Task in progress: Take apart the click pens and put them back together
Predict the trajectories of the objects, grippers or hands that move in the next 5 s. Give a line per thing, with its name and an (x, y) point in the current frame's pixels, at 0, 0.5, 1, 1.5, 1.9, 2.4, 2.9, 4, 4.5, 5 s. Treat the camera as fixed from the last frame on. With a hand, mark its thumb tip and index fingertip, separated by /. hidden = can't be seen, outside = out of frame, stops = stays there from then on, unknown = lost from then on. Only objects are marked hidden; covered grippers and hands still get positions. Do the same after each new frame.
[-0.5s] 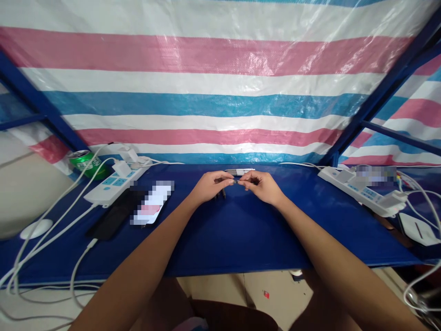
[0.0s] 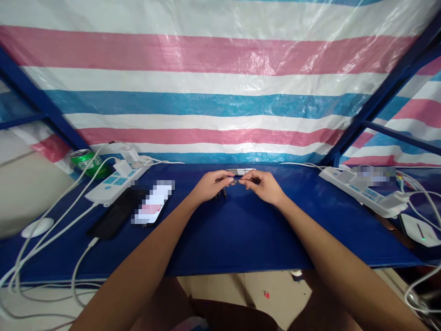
black pen grip section with refill: (223, 179) (224, 178) (222, 176) (234, 178) stops
black pen grip section with refill: (210, 193) (210, 193) (210, 193) (210, 193) (210, 193) (209, 189) (203, 187) (222, 179) (226, 183) (227, 182)
clear black click pen barrel: (275, 182) (275, 182) (275, 182) (275, 182) (275, 182) (275, 182) (280, 177) (250, 177) (245, 184) (249, 183)
left hand: (234, 182)/(235, 175) (234, 182)/(235, 174) (229, 175)/(229, 171) (211, 175)/(206, 173) (214, 184)/(211, 182) (210, 186)/(209, 182) (206, 186)/(203, 181) (229, 180)/(234, 178) (235, 182)/(236, 175) (236, 181)/(235, 174)
right hand: (242, 183)/(242, 183) (242, 182)/(242, 183) (244, 182)/(242, 179) (245, 180)/(242, 179) (268, 171)/(267, 171) (275, 178)/(278, 178) (281, 178)/(281, 174) (246, 180)/(242, 176) (240, 187)/(236, 183) (239, 186)/(238, 183)

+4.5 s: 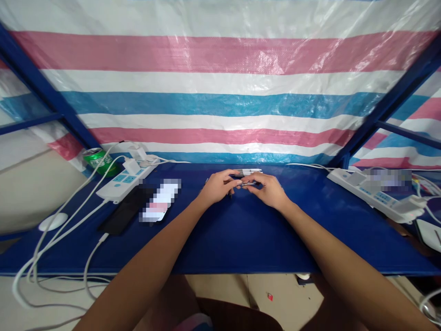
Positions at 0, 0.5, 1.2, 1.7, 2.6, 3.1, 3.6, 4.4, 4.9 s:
black pen grip section with refill: (232, 183) (233, 181) (230, 177) (240, 179) stops
black pen grip section with refill: (217, 192) (217, 192) hidden hidden (208, 185) (222, 173) (233, 183) (232, 180) (231, 179)
clear black click pen barrel: hidden hidden hidden hidden (276, 182) (278, 173) (254, 184) (254, 183) (255, 181)
left hand: (241, 182)/(242, 174) (242, 181)/(241, 174) (239, 180)/(239, 173) (228, 172)/(228, 168) (208, 187)/(207, 187) (227, 173)/(228, 175) (240, 185)/(242, 186) (243, 181)/(239, 167) (240, 181)/(239, 170)
right hand: (246, 187)/(242, 183) (245, 186)/(244, 183) (248, 183)/(246, 182) (251, 183)/(246, 181) (274, 177)/(277, 177) (270, 172)/(270, 171) (248, 188)/(243, 184) (247, 187)/(241, 181) (248, 183)/(247, 183)

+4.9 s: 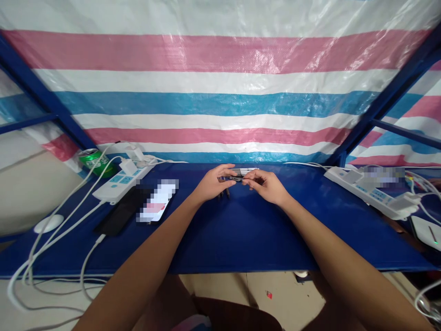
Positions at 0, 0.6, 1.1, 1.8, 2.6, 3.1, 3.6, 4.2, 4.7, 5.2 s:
black pen grip section with refill: (228, 178) (227, 177) (237, 182) stops
black pen grip section with refill: (218, 192) (218, 192) (218, 192) (218, 190) (220, 173) (228, 180) (229, 180) (231, 182) (226, 179) (229, 178)
clear black click pen barrel: hidden hidden hidden (272, 181) (277, 175) (255, 177) (257, 178) (252, 184) (253, 180) (255, 179)
left hand: (237, 181)/(236, 169) (235, 182)/(234, 170) (219, 171)/(216, 168) (224, 185)/(217, 180) (224, 171)/(229, 170) (232, 179)/(238, 178) (233, 180)/(239, 179) (239, 181)/(242, 178) (235, 176)/(235, 182) (237, 181)/(237, 170)
right hand: (245, 183)/(244, 183) (246, 182)/(245, 182) (247, 184)/(244, 184) (271, 177)/(276, 176) (277, 178)/(277, 176) (250, 179)/(248, 178) (248, 181)/(249, 179) (242, 189)/(241, 186) (243, 185)/(245, 182) (247, 180)/(249, 180)

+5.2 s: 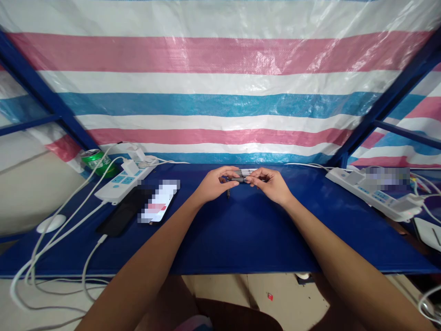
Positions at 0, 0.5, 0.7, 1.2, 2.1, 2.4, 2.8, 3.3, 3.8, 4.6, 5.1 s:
black pen grip section with refill: (230, 178) (230, 179) (230, 180) (230, 181) (241, 185) stops
black pen grip section with refill: (192, 188) (192, 188) (192, 188) (192, 188) hidden hidden (213, 193) (217, 184) (230, 178) (233, 183) (230, 178)
clear black click pen barrel: (271, 183) (271, 183) (271, 183) (271, 183) (271, 183) (271, 180) (275, 178) (265, 172) (254, 179) (250, 184) (251, 182)
left hand: (239, 182)/(239, 170) (238, 181)/(239, 171) (239, 182)/(240, 175) (240, 185)/(241, 178) (198, 180)/(197, 175) (200, 184)/(206, 176) (218, 184)/(211, 179) (216, 189)/(217, 188) (232, 179)/(237, 181) (240, 187)/(240, 181) (237, 178)/(237, 176)
right hand: (249, 180)/(250, 180) (248, 181)/(249, 182) (248, 181)/(249, 181) (247, 182)/(248, 181) (272, 174)/(276, 172) (269, 179)/(272, 177) (274, 179)/(274, 176) (263, 172)/(260, 169) (250, 180)/(246, 179) (246, 187)/(241, 186) (245, 186)/(241, 183)

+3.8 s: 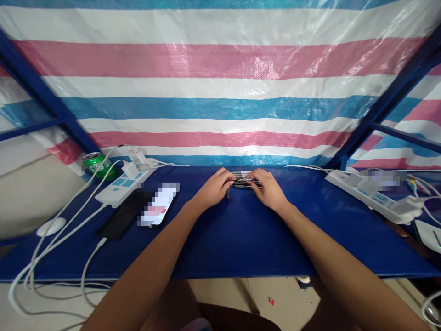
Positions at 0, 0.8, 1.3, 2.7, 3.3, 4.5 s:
black pen grip section with refill: (229, 181) (233, 185) (230, 180) (230, 181) (230, 181) (239, 190)
clear black click pen barrel: (254, 181) (250, 186) (251, 185) (254, 184) (255, 184) (257, 191)
black pen grip section with refill: (228, 196) (228, 196) (228, 196) (228, 196) (228, 196) (223, 188)
left hand: (232, 181)/(237, 183) (240, 189)/(240, 184) (237, 180)/(237, 179) (237, 182)/(238, 178) (238, 183)/(239, 177) (228, 193)/(223, 186)
right hand: (250, 183)/(246, 181) (246, 189)/(241, 188) (244, 189)/(241, 186) (246, 186)/(242, 187) (246, 185)/(243, 188) (266, 177)/(266, 174)

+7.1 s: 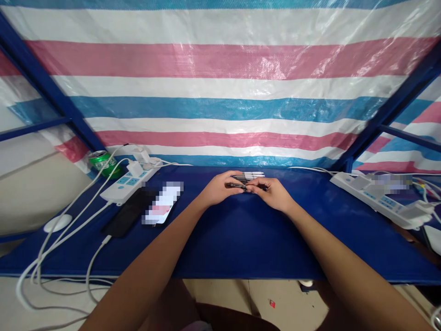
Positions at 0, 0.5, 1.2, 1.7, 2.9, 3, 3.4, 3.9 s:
black pen grip section with refill: (234, 185) (234, 182) (241, 193) (245, 193) stops
left hand: (244, 191)/(244, 176) (241, 185)/(242, 179) (235, 177)/(236, 174) (250, 200)/(246, 176) (255, 196)/(249, 176) (255, 196)/(249, 176) (255, 195)/(249, 177) (245, 183)/(247, 172)
right hand: (250, 189)/(246, 189) (251, 187)/(248, 188) (251, 195)/(250, 194) (268, 169)/(265, 168) (260, 174)/(255, 173) (263, 172)/(258, 173) (266, 175)/(263, 174) (261, 173)/(257, 178)

